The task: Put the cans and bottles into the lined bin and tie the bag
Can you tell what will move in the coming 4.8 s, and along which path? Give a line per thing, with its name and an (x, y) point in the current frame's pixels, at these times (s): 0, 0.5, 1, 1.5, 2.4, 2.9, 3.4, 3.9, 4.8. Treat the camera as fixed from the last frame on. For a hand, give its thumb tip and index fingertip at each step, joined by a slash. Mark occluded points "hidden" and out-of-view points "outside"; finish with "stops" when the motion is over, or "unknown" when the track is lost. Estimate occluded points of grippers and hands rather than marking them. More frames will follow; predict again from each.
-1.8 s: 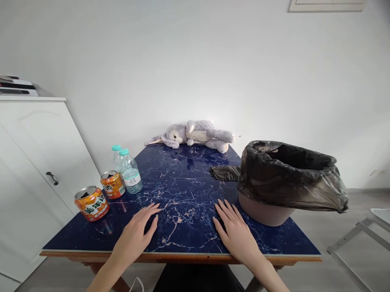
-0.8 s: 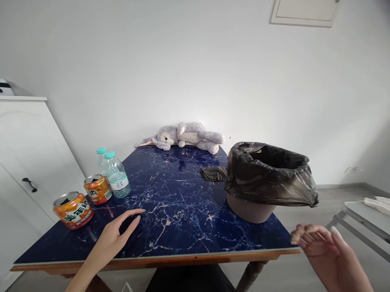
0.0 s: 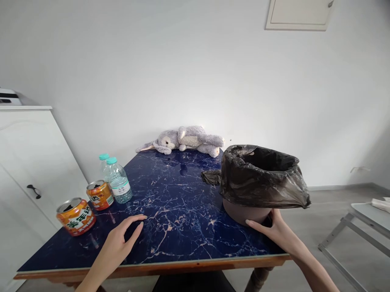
mauve plastic bin: (249, 200) (229, 198) (194, 191) (190, 192) (186, 197) stops
black bin liner bag: (262, 176) (237, 174) (195, 172) (189, 171) (186, 177) stops
clear bottle with teal cap: (119, 182) (119, 182) (119, 182) (119, 182) (119, 182) (119, 182) (119, 182) (119, 182) (138, 130)
orange soda can: (77, 217) (77, 217) (77, 217) (77, 217) (77, 217) (77, 217) (73, 223) (78, 226) (78, 226)
left hand: (143, 225)/(145, 218) (147, 227)/(149, 219) (147, 227)/(149, 219) (145, 228)/(148, 219) (130, 230)/(136, 223) (92, 216)/(47, 216) (97, 221)/(54, 218) (118, 172)/(112, 158) (122, 124)/(111, 99)
right hand: (249, 218)/(260, 197) (229, 222)/(241, 196) (209, 220)/(215, 196) (211, 218)/(211, 197) (210, 221)/(207, 201) (209, 224)/(207, 206) stops

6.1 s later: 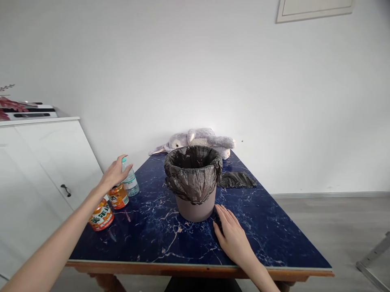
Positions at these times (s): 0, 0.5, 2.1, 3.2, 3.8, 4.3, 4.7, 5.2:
clear bottle with teal cap: (129, 178) (132, 135) (205, 164) stops
orange soda can: (101, 214) (101, 214) (104, 218) (193, 163) stops
orange soda can: (118, 196) (118, 196) (118, 196) (118, 196) (124, 154) (172, 159) (180, 155) (180, 155)
left hand: (133, 163)/(127, 156) (122, 133)/(112, 121) (112, 208)/(101, 198) (127, 182)/(117, 174) (124, 150)/(116, 147) (161, 143)/(173, 141) (159, 162)/(162, 166) (166, 168)/(168, 177)
right hand: (216, 222)/(215, 206) (217, 221)/(213, 204) (215, 225)/(215, 209) (214, 224)/(214, 208) (214, 224)/(215, 209) (214, 223)/(214, 208) (214, 222)/(213, 207) (220, 198)/(216, 190)

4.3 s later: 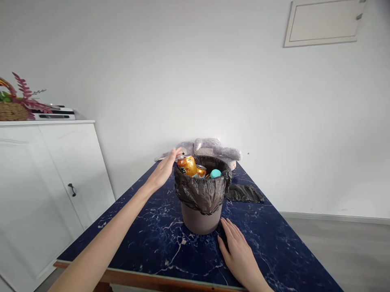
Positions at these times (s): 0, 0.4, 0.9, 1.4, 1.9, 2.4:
black bin liner bag: (202, 188) (202, 188) (202, 188) (202, 177) (204, 161) (202, 165)
orange soda can: (187, 166) (197, 164) stops
left hand: (175, 150)/(184, 149) (169, 168)/(170, 172) (175, 174)/(177, 184) (175, 152)/(173, 151) (165, 135)/(162, 134) (157, 147)/(155, 147)
right hand: (220, 237)/(220, 220) (220, 235)/(219, 219) (228, 210)/(224, 201) (230, 161)/(231, 156) (241, 141)/(241, 131) (249, 149)/(250, 143)

